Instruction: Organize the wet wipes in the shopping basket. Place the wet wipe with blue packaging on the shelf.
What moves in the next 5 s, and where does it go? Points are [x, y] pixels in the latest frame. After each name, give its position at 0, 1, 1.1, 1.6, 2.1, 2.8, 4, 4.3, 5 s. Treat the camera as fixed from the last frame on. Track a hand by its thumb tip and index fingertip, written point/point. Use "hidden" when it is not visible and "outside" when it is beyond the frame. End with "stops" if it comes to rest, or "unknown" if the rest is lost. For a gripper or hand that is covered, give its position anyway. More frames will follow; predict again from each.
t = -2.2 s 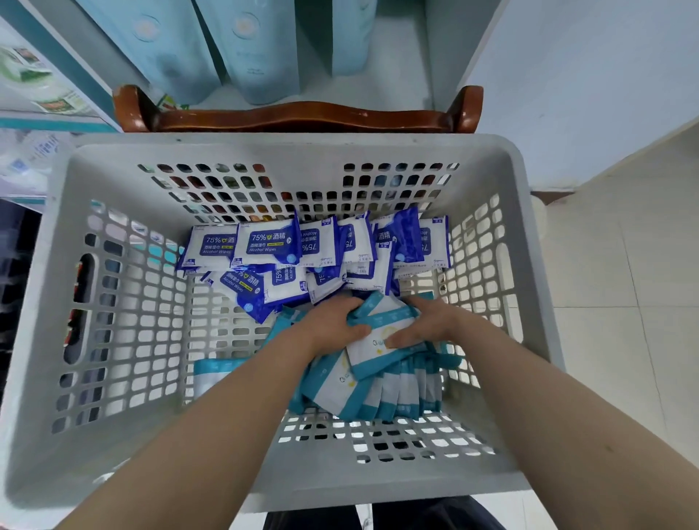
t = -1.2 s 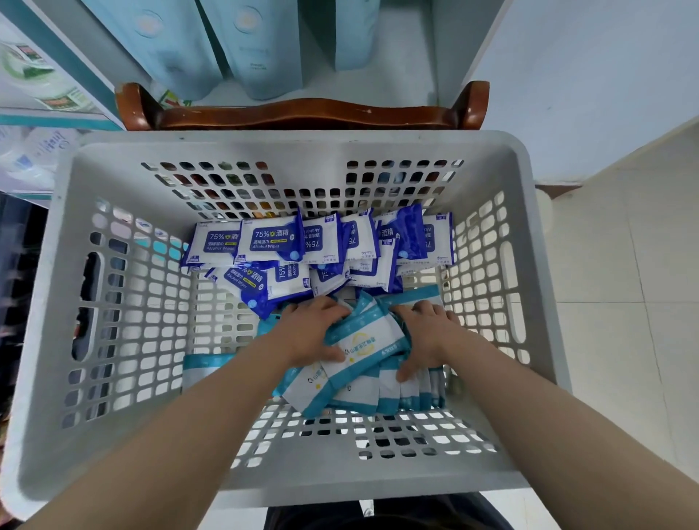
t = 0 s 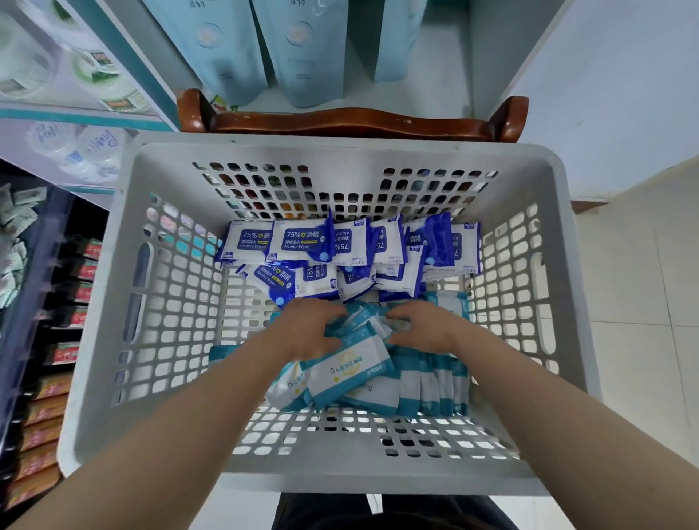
blue alcohol wipe pack: [301, 239] [307, 248] [304, 246] [268, 246] [265, 243] [272, 248] outside hidden hidden
blue alcohol wipe pack: [351, 242] [351, 250] [348, 248] [350, 253] [350, 264] [326, 286] [197, 243] hidden hidden
left hand: [340, 341]/[342, 320] [310, 256]/[283, 222] [303, 253]/[281, 223] [259, 249]/[233, 218] [257, 248]/[253, 244] [267, 246]/[251, 253] outside unknown
right hand: [386, 336]/[385, 310] [348, 245]/[354, 220] [346, 249]/[352, 234] [375, 233]/[379, 225] [362, 263]/[369, 246] [326, 282]/[335, 279] [183, 236]/[196, 167] unknown

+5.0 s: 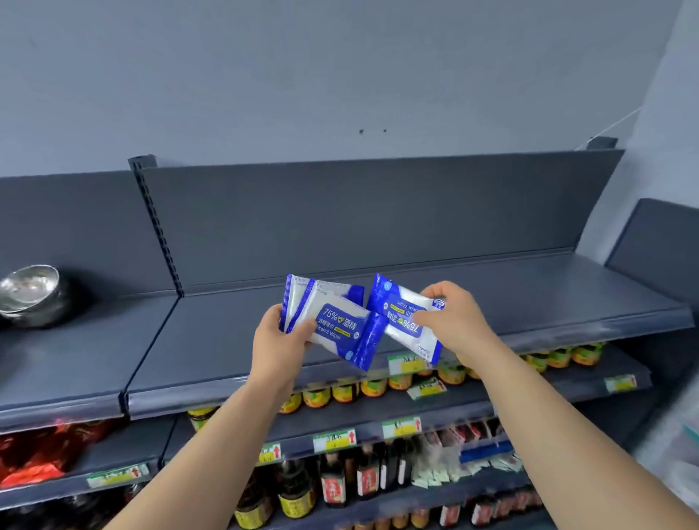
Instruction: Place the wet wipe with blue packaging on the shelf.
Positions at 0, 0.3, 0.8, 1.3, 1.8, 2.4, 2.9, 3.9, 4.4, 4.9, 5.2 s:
blue alcohol wipe pack: [337, 322] [325, 291] [328, 264] [333, 244] [321, 265] [346, 251] [328, 270] [321, 257] [329, 252] [337, 250] [338, 251]
blue alcohol wipe pack: [323, 295] [313, 273] [313, 257] [303, 258] [312, 262] [317, 271] [325, 258] [325, 258] [326, 256] [336, 255] [336, 256]
blue alcohol wipe pack: [406, 317] [383, 296] [372, 300] [372, 300] [372, 300] [372, 300] [374, 299] [340, 268] [334, 272] [339, 271] [341, 271]
left hand: [311, 317]/[304, 306] [302, 290]/[300, 287] [310, 273]/[310, 269] [296, 266]/[298, 261] [309, 277]/[305, 275] [308, 277]/[305, 271] [319, 279]/[305, 263] [335, 287]/[317, 278] [325, 285]/[304, 272] [322, 281]/[314, 264] [324, 279]/[314, 268]
right hand: [417, 316]/[422, 300] [389, 290]/[392, 280] [340, 276]/[345, 273] [342, 256]/[345, 255] [347, 278]/[349, 264] [352, 265]/[356, 258] [360, 291]/[363, 279] [348, 273]/[351, 272] [346, 285]/[357, 273] [344, 276]/[357, 262] [347, 278]/[360, 267]

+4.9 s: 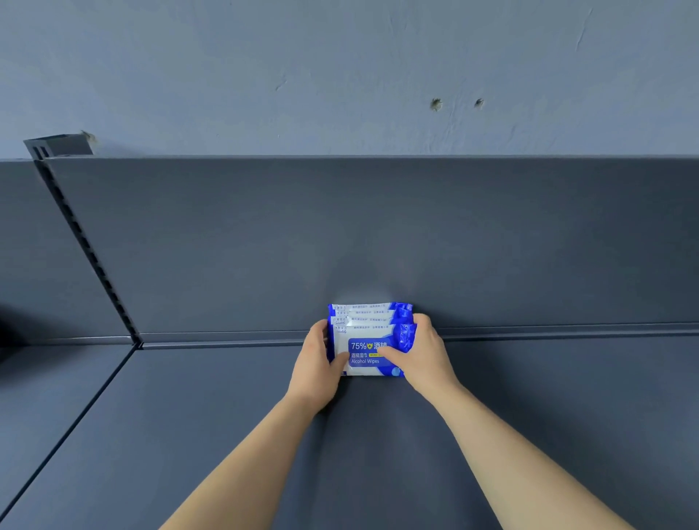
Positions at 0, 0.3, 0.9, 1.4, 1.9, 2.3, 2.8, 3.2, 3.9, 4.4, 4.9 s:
blue alcohol wipe pack: [371, 317] [371, 319] [378, 335] [369, 331] stops
blue alcohol wipe pack: [372, 350] [374, 352] [392, 382] [371, 357] stops
left hand: [343, 353]/[334, 321] [346, 352]/[333, 328] [376, 401]/[374, 383] outside unknown
right hand: [381, 348]/[404, 324] [384, 353]/[407, 332] [439, 386]/[457, 350] unknown

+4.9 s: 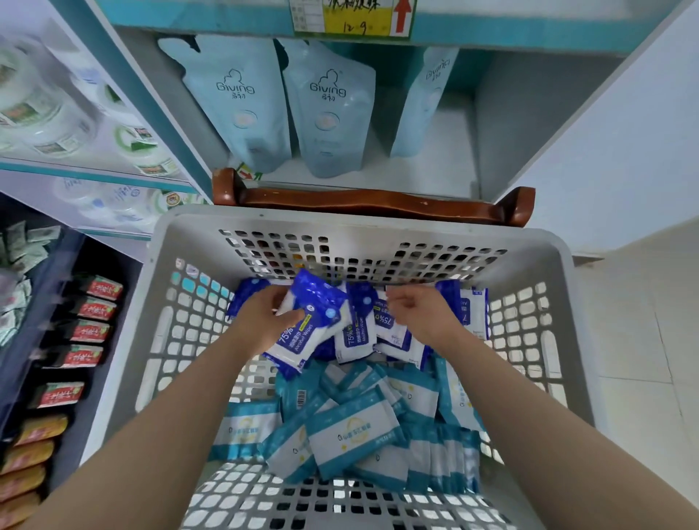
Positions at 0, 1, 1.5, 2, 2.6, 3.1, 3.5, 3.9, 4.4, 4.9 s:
blue alcohol wipe pack: [305, 319] [282, 334] [281, 336] outside hidden hidden hidden hidden hidden hidden
blue alcohol wipe pack: hidden [299, 290] [300, 290] outside hidden hidden hidden hidden hidden hidden
blue alcohol wipe pack: [391, 317] [369, 312] [354, 316] [53, 336] hidden hidden hidden hidden hidden hidden
left hand: [305, 310]/[300, 300] [279, 326]/[276, 325] [280, 325]/[266, 330] outside unknown
right hand: [393, 306]/[388, 299] [377, 313]/[382, 324] [367, 317]/[374, 322] [111, 314]/[122, 330] unknown

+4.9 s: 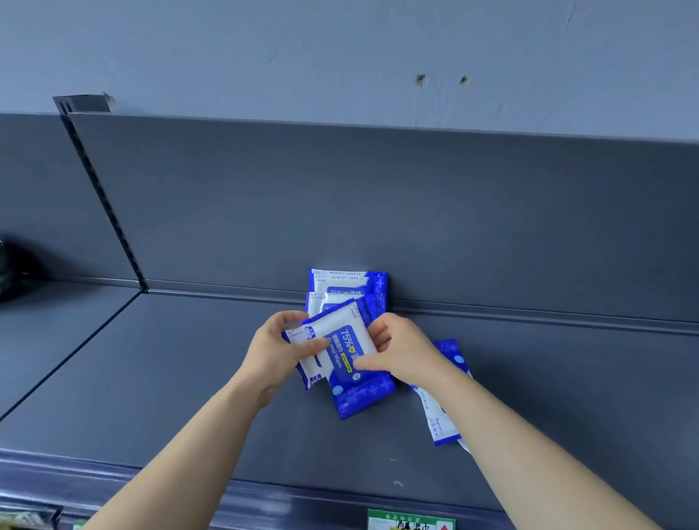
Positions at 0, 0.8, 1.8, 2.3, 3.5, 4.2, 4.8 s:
blue alcohol wipe pack: [339, 301] [339, 301] [339, 301] [339, 301] [349, 289] stops
blue alcohol wipe pack: [313, 355] [345, 327] [344, 304] [343, 300] [349, 296] [351, 303] [351, 303]
blue alcohol wipe pack: [349, 356] [348, 352] [344, 313] [345, 310] [349, 303] [352, 313] [352, 313]
blue alcohol wipe pack: [442, 399] [448, 393] [359, 340] [355, 335] [349, 310] [352, 322] [352, 322]
blue alcohol wipe pack: [463, 444] [463, 444] [463, 444] [447, 408] [343, 330] [339, 343] [319, 367]
left hand: [328, 341]/[310, 322] [337, 357]/[321, 342] [349, 349]/[316, 317] [346, 343]/[313, 308] [347, 343]/[326, 304] [339, 342]/[322, 311] [426, 506]/[428, 476]
right hand: [351, 366]/[365, 340] [407, 361]/[420, 322] [387, 353]/[391, 350] [436, 378]/[440, 374] [355, 340]/[369, 296] [370, 356]/[384, 335] outside

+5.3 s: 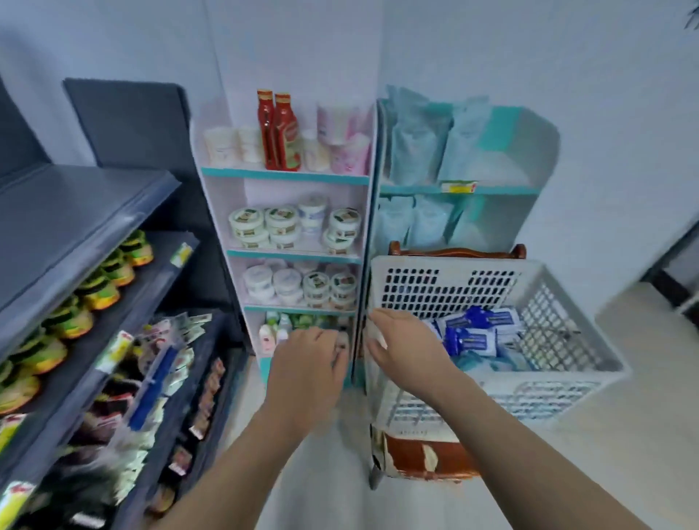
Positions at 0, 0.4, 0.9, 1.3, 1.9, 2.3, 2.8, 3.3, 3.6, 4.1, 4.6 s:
pair of blue alcohol wipe packs: hidden [425, 308] [404, 315] [395, 327] [409, 335] [404, 336] [404, 337] [410, 333] [405, 288] [207, 312] outside
blue alcohol wipe pack: hidden [461, 324] [461, 324] [460, 325] [461, 327] [456, 341] [455, 336] [458, 320] [446, 292] [265, 275] outside
left hand: [345, 350]/[336, 357] [456, 320]/[445, 316] [408, 321]/[404, 317] [390, 332]/[390, 323] [419, 346]/[410, 345] [406, 340]/[391, 325] [406, 339]/[389, 321] [409, 334]/[396, 324] [408, 287]/[404, 283] [209, 309]/[197, 296] outside
right hand: [369, 336]/[368, 315] [487, 323]/[486, 313] [472, 321]/[467, 319] [475, 337]/[462, 328] [466, 321]/[462, 319] [459, 332]/[454, 327] [461, 325]/[458, 325] [463, 310]/[462, 309] [452, 283]/[454, 282] [275, 261]/[277, 260] outside

